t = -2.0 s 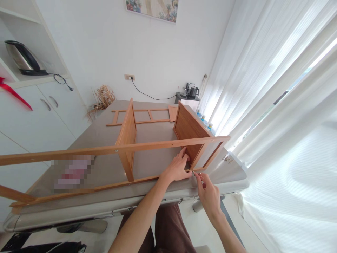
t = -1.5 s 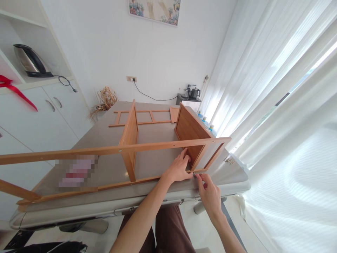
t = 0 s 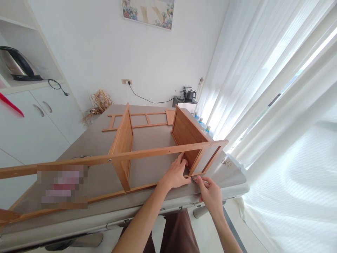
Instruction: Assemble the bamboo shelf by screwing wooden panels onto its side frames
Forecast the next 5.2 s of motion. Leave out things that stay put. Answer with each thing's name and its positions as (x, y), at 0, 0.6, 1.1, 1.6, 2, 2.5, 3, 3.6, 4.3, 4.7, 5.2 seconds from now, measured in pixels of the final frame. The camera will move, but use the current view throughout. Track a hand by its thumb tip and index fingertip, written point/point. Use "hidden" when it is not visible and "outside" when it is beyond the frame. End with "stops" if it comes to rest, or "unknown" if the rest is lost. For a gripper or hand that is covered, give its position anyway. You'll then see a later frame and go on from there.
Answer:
right hand: (198, 175)/(197, 181) (199, 180)/(198, 182) (199, 180)/(198, 181) (197, 183)/(194, 183) (196, 182)/(193, 184) (195, 178)/(195, 184) (198, 179)/(199, 177) (199, 181)/(196, 180) (202, 182)/(196, 180) stops

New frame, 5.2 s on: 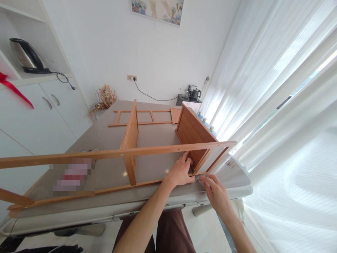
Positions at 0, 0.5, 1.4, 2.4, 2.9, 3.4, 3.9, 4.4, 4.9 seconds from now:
small metal hex key: (199, 179) (198, 179) (198, 180) (206, 179) (206, 177) (204, 181) (204, 185) stops
right hand: (206, 182)/(199, 179) (204, 181)/(199, 180) (202, 181)/(199, 180) (210, 183)/(206, 180) (207, 181)/(208, 175) (207, 182)/(203, 180) stops

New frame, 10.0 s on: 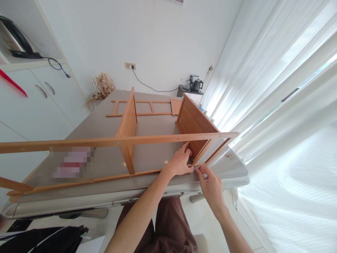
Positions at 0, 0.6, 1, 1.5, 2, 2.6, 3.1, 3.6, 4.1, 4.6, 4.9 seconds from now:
small metal hex key: (201, 172) (201, 172) (202, 172) (202, 171) (202, 171) (201, 171) (214, 172) (215, 165) (210, 163) (207, 165) (208, 165)
left hand: (194, 169)/(192, 158) (193, 169)/(192, 158) (194, 170)/(192, 158) (195, 170)/(194, 158) (195, 169)/(195, 157) (194, 168)/(192, 158) (195, 167)/(192, 156) (202, 163)/(196, 152) (193, 178)/(193, 168) (142, 175)/(139, 170) (142, 174)/(141, 174)
right hand: (199, 170)/(197, 171) (199, 168)/(199, 170) (200, 168)/(199, 170) (202, 168)/(199, 171) (202, 168)/(199, 171) (202, 169)/(201, 172) (213, 173)/(211, 169) (213, 163)/(212, 159) (213, 161)/(214, 158) (209, 164)/(209, 162) (206, 167)/(207, 164)

